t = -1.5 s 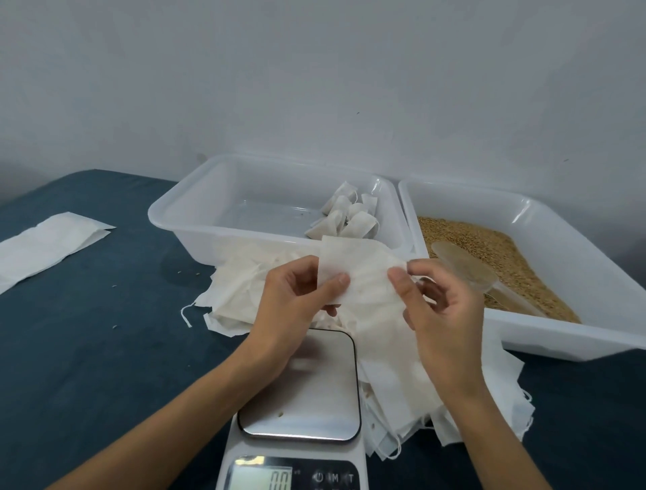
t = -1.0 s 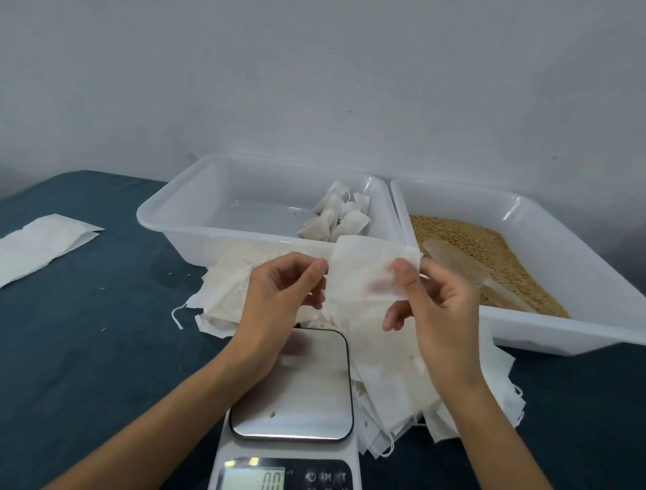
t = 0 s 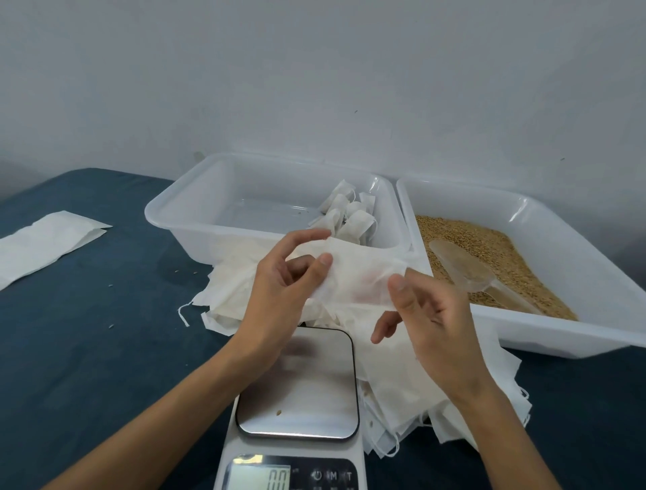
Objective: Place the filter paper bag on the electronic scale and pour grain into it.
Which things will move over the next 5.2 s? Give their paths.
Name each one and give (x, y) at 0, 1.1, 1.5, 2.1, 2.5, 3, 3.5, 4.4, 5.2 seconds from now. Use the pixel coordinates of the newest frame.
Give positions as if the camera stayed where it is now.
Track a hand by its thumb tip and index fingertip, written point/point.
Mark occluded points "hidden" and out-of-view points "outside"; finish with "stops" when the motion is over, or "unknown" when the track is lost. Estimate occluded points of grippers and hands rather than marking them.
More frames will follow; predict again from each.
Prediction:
white filter paper bag: (358, 273) (361, 317) (352, 305) (341, 301) (347, 308) (345, 306) (343, 303) (331, 321) (329, 322)
clear plastic scoop: (469, 270) (468, 269) (468, 268) (489, 278) (494, 280) (498, 273) (491, 256) (420, 279) (407, 276)
left hand: (330, 253)/(335, 236) (392, 339)/(388, 314) (388, 335)/(381, 289) (375, 320)/(371, 289) (377, 329)/(373, 294) (377, 330)/(372, 294) (375, 326)/(371, 290) (367, 343)/(359, 302) (365, 342)/(356, 297)
right hand: (395, 274)/(384, 303) (439, 219)/(425, 239) (488, 302)/(498, 289) (531, 270)/(512, 260) (532, 291)/(522, 267) (540, 294)/(533, 268) (530, 281)/(523, 255) (474, 273)/(441, 242) (473, 257)/(438, 227)

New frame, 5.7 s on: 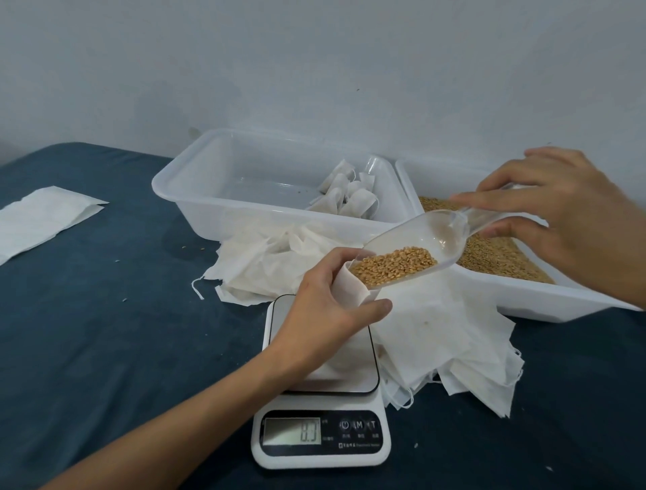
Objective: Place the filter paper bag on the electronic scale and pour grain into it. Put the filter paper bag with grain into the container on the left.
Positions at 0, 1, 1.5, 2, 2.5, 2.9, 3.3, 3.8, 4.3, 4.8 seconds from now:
white filter paper bag: (349, 289) (348, 290) (348, 289) (347, 289) (348, 288) (361, 298) (367, 302) (383, 294) (348, 187) (344, 204)
clear plastic scoop: (420, 247) (418, 248) (418, 248) (418, 247) (408, 259) (486, 224) (469, 254) stops
left hand: (389, 304)/(377, 255) (386, 305)/(376, 259) (387, 306)/(375, 257) (386, 305)/(374, 257) (386, 304)/(375, 257) (388, 310)/(386, 270) (383, 283)/(397, 279) (400, 274)/(387, 218) (349, 167)/(347, 180) (343, 202)/(327, 206)
right hand: (483, 225)/(456, 198) (479, 221)/(454, 200) (481, 227)/(451, 202) (480, 228)/(450, 203) (464, 257)/(441, 231) (507, 256)/(514, 242) (504, 251)/(504, 238) (384, 266)/(380, 274) (428, 231)/(419, 232) (436, 227)/(429, 227)

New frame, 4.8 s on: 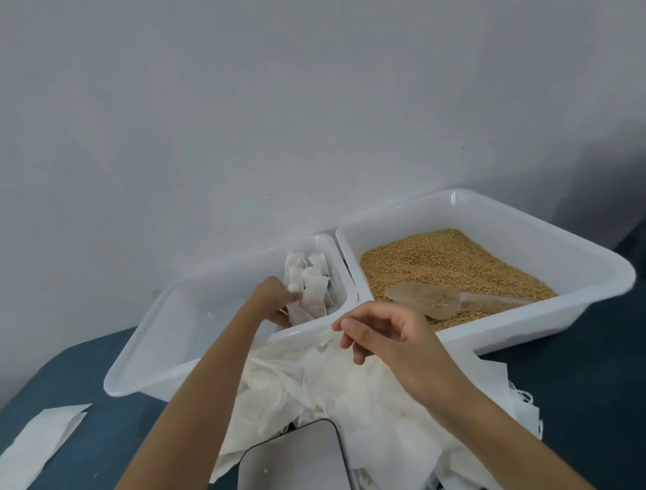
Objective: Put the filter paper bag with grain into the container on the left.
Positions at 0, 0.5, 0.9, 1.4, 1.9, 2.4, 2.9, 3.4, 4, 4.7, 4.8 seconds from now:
white filter paper bag: hidden hidden (285, 391) (307, 362) (321, 398) (326, 402) (312, 388) (304, 376) (302, 363) (301, 381) (302, 384)
left hand: (298, 298)/(287, 308) (277, 390)/(292, 382) (271, 374)/(275, 369) (270, 351)/(280, 356) (327, 393)/(320, 407) (319, 383)/(316, 398) (301, 378)/(313, 375) (296, 370)/(300, 367) (273, 361)/(283, 371) stops
right hand: (345, 323)/(336, 329) (353, 312)/(334, 327) (351, 316)/(333, 333) (329, 362)/(328, 360) (317, 380)/(341, 370) (318, 377)/(344, 371) (311, 377)/(310, 374) (326, 357)/(339, 364) (318, 365)/(320, 382) (322, 364)/(328, 373) (320, 366)/(328, 377)

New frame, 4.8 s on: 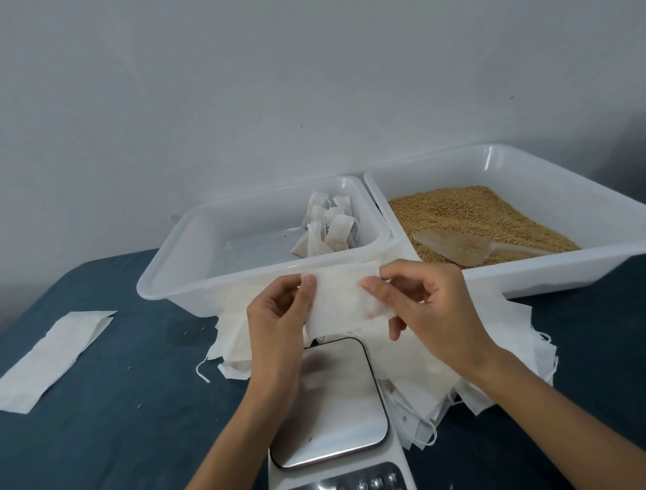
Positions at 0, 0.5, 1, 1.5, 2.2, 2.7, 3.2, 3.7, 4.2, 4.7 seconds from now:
white filter paper bag: (343, 298) (344, 297) (352, 289) (354, 305) (341, 308) (329, 299) (331, 301) (330, 301) (333, 301) (335, 317)
clear plastic scoop: (462, 248) (462, 248) (462, 248) (462, 248) (462, 248) (462, 244) (498, 208) (479, 223) (469, 216) (398, 275)
left hand: (309, 276)/(320, 284) (306, 273)/(313, 262) (307, 273)/(319, 267) (375, 322)/(353, 268) (366, 315)/(356, 285) (361, 311)/(350, 281) (361, 314)/(351, 286) (360, 314)/(349, 284) (365, 314)/(354, 284) (370, 328)/(362, 299)
right hand: (367, 279)/(371, 292) (372, 273)/(367, 286) (390, 256)/(384, 276) (369, 275)/(364, 290) (449, 198)/(437, 209) (488, 262)/(493, 243) (543, 195)/(528, 184) (500, 230)/(504, 216) (498, 225)/(496, 219) (441, 267)/(413, 247)

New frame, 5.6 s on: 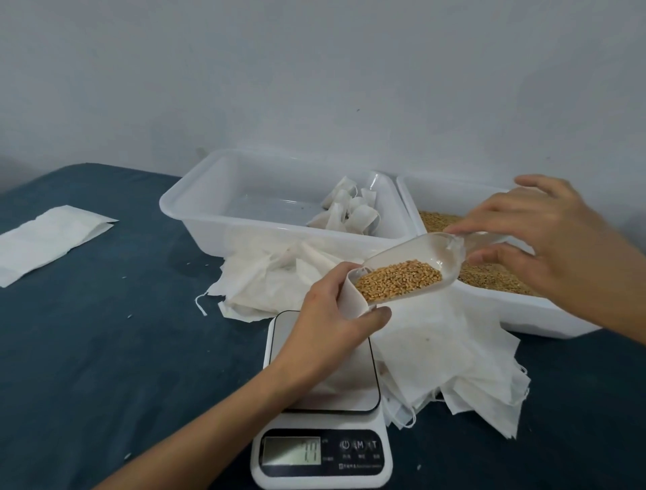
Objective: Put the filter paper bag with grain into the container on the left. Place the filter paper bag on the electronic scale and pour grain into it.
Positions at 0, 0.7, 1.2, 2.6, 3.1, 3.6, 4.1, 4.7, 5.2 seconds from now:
white filter paper bag: (353, 297) (351, 297) (350, 295) (347, 294) (347, 294) (348, 292) (346, 296) (342, 196) (347, 213)
clear plastic scoop: (416, 267) (412, 266) (411, 266) (408, 265) (409, 266) (408, 268) (486, 239) (491, 249) (496, 263)
left hand: (386, 308)/(379, 279) (388, 308)/(377, 280) (387, 309)/(374, 272) (385, 310)/(369, 267) (384, 309)/(371, 268) (372, 308)/(370, 272) (353, 278)/(372, 296) (352, 168)/(365, 185) (350, 214)/(345, 220)
right hand: (470, 255)/(447, 235) (469, 244)/(445, 228) (471, 242)/(447, 224) (468, 248)/(445, 229) (469, 250)/(446, 230) (460, 261)/(444, 247) (504, 265)/(512, 257) (472, 227)/(472, 242) (446, 248)/(444, 268)

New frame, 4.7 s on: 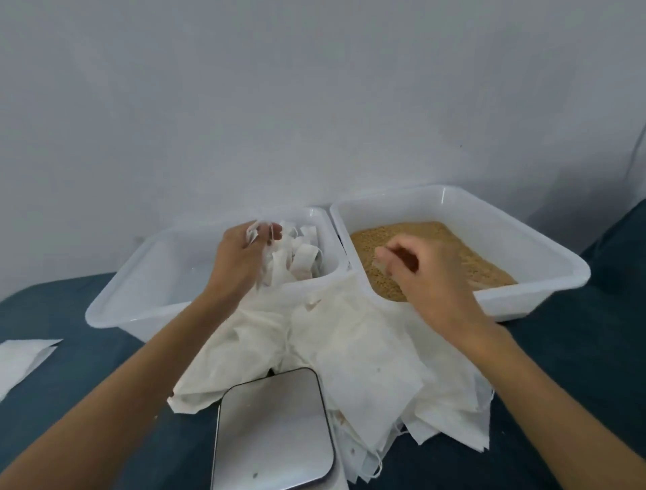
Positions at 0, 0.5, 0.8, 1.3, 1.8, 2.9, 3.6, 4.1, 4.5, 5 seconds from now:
white filter paper bag: (262, 253) (286, 259) (284, 262) (279, 267) stops
white filter paper bag: hidden hidden hidden (382, 368) (366, 380) (323, 334) (309, 339) (318, 314) (307, 317) (312, 321)
clear plastic scoop: (409, 262) (402, 281) stops
left hand: (261, 225)/(279, 237) (288, 260)/(286, 267) (305, 239)/(304, 245) (423, 403)/(386, 382) (371, 359)/(369, 374) (314, 330)/(307, 342) (294, 333)/(291, 316) (301, 315)/(293, 305) (297, 322)/(297, 327) (278, 308)/(287, 332)
right hand: (379, 250)/(383, 264) (353, 281)/(357, 301) (374, 262)/(372, 278) (390, 250)/(383, 265) (383, 253)/(377, 269) (309, 342)/(342, 339) (328, 331)/(306, 326) (342, 297)/(335, 298) (333, 306)/(341, 319) (337, 299)/(342, 325)

